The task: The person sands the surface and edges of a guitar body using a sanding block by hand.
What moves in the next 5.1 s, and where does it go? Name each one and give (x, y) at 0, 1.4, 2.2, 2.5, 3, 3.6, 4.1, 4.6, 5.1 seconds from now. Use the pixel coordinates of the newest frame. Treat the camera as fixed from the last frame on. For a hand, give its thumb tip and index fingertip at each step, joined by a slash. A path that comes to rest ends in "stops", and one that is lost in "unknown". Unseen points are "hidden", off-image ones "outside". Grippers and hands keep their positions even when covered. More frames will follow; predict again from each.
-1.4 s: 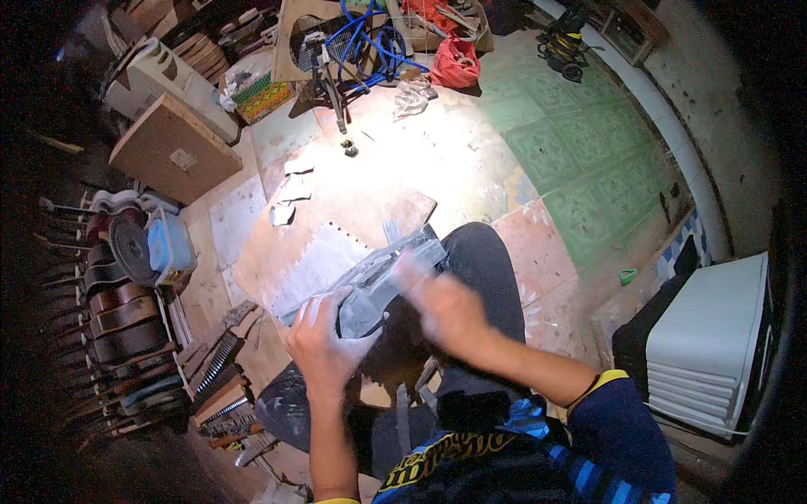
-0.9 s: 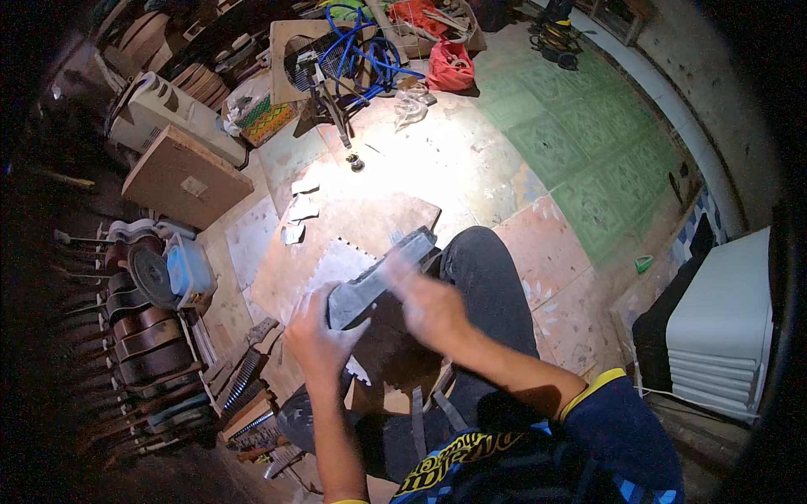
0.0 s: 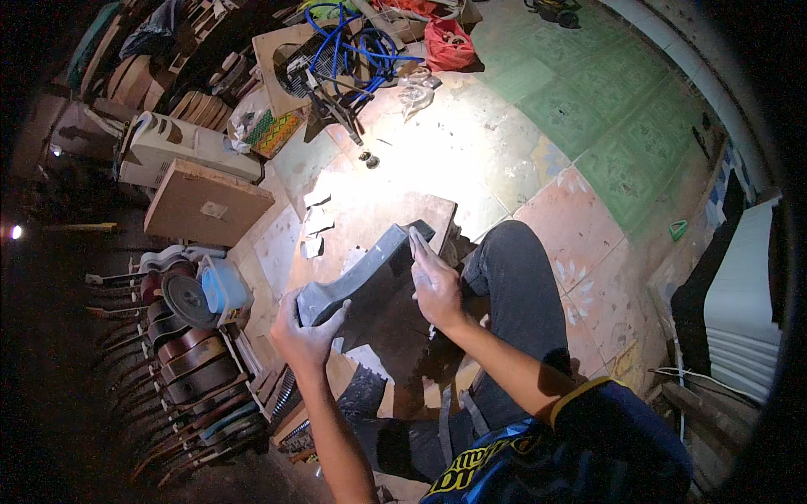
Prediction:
gray star-shaped guitar body: (358, 273) (401, 306) (378, 317) (381, 317) (365, 300) stops
small gray sanding block: (413, 245) (413, 245) hidden hidden (422, 226) (431, 244) stops
folded piece of sandpaper: (420, 233) hidden hidden hidden hidden (411, 280) (427, 309) (432, 318) (434, 323)
left hand: (342, 303)/(306, 291) (389, 370)/(363, 340) (429, 372)/(428, 347) (437, 363)/(437, 338) (404, 346)/(409, 318) (421, 335)/(392, 316) (375, 301)/(346, 300) stops
right hand: (422, 269)/(414, 235) (444, 233)/(431, 252) (399, 247)/(398, 255) (410, 244)/(422, 234) (431, 233)/(427, 230) (428, 289)/(408, 280) (443, 313)/(422, 313) (449, 328)/(427, 323) (453, 339)/(432, 318)

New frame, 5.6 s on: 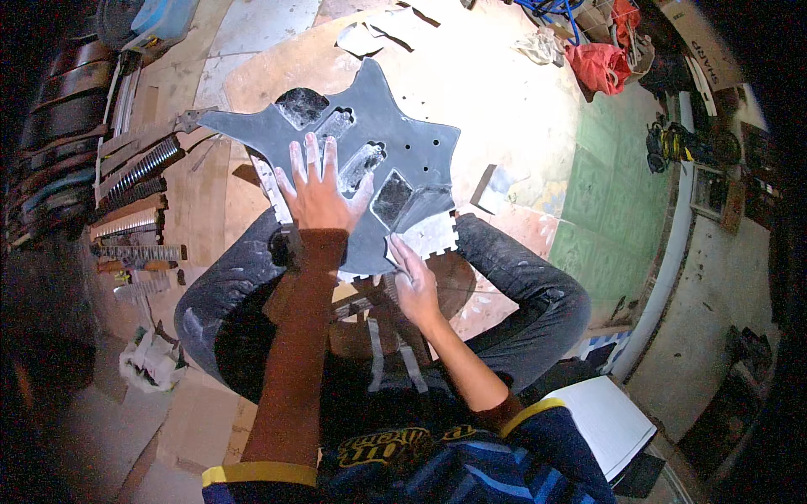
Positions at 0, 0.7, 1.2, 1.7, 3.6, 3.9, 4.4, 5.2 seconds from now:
folded piece of sandpaper: (396, 247) (393, 260) (403, 263) (404, 241) (401, 241) (452, 263) (475, 263) (424, 270)
right hand: (402, 281)/(397, 243) (398, 292)/(387, 255) (405, 288)/(405, 245) (420, 259)/(409, 223) (406, 274)/(391, 250) (460, 287)/(446, 264) (481, 282)/(473, 261) (438, 280)/(423, 271)

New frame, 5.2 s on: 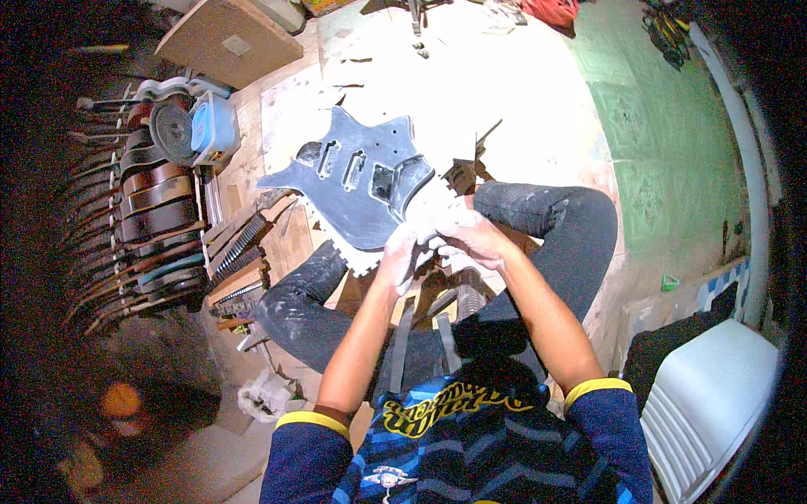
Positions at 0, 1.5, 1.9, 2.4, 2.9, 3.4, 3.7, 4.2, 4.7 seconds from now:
folded piece of sandpaper: (431, 227) (428, 172) (429, 193) (432, 188) (429, 174) (423, 182) (418, 205) (419, 216) (419, 200)
left hand: (417, 225)/(427, 222) (365, 178)/(338, 173) stops
right hand: (436, 227)/(427, 226) (420, 181)/(426, 183) (420, 194)/(425, 196) (424, 187)/(433, 186) (422, 180)/(430, 185) (414, 188)/(423, 188) (413, 207)/(419, 203) (417, 219)/(420, 215) (420, 207)/(421, 202)

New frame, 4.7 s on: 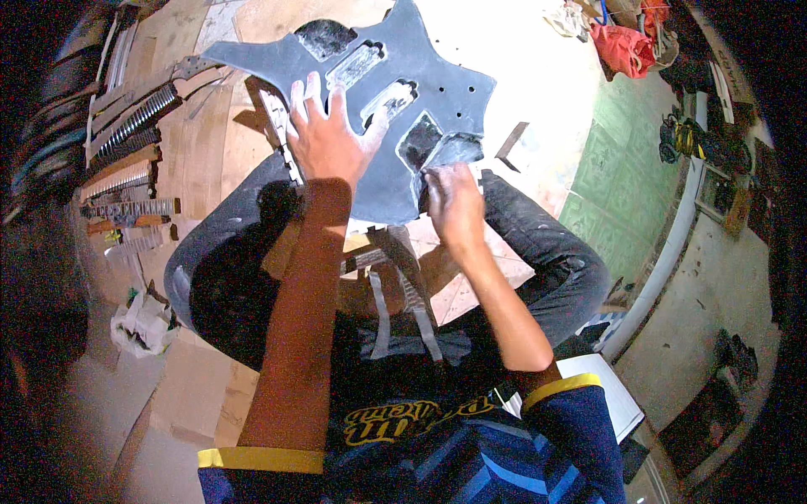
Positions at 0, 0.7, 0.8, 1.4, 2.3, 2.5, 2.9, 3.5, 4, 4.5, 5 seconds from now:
folded piece of sandpaper: (435, 174) (433, 195) (433, 202) (439, 195) (429, 181) (431, 192) (431, 186) (429, 191) (425, 178) (472, 143) (462, 146)
right hand: (433, 184)/(435, 177) (427, 201)/(432, 195) (432, 212)/(437, 208) (423, 190)/(434, 194) (418, 186)/(431, 190) (419, 193)/(431, 195) (418, 187)/(429, 188) (414, 190)/(420, 186) (411, 182)/(418, 183) (460, 149)/(462, 152) (450, 155)/(455, 156)

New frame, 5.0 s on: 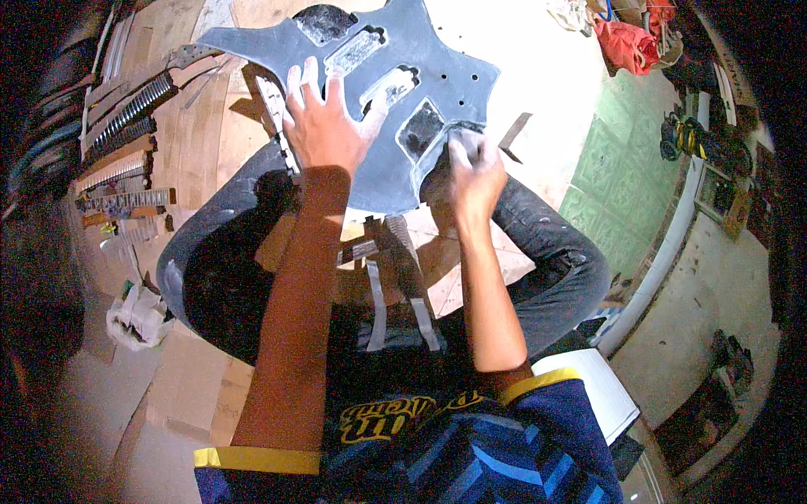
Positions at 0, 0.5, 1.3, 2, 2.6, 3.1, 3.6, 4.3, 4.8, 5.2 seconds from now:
folded piece of sandpaper: (463, 137) (449, 144) (459, 140) (447, 146) (448, 142) (462, 141) (473, 143) (457, 163) (475, 156) (442, 167)
right hand: (451, 146)/(456, 147) (449, 159)/(444, 145) (456, 165)/(445, 143) (441, 181)/(434, 163) (441, 167)/(437, 156) (442, 165)/(443, 152) (456, 173)/(451, 150) (452, 178)/(451, 159) (465, 186)/(461, 159) (453, 176)/(450, 165)

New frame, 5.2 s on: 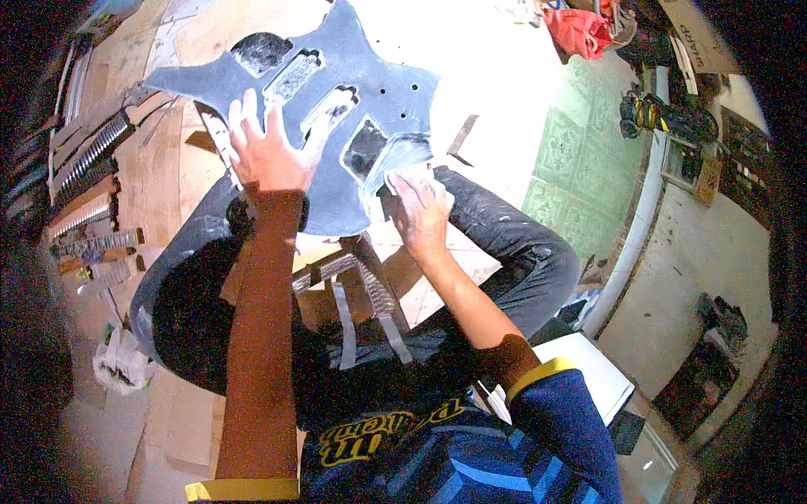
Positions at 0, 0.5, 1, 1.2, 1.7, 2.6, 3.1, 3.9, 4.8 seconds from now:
folded piece of sandpaper: (398, 180) (402, 176) (408, 173) (406, 165) (404, 162) (409, 182) (390, 193) (372, 198) (378, 194)
right hand: (410, 187)/(407, 178) (415, 194)/(408, 171) (411, 187)/(407, 169) (414, 184)/(406, 158) (410, 182)/(400, 156) (422, 208)/(407, 185) (393, 204)/(387, 189) (368, 213)/(365, 207) (379, 210)/(370, 194)

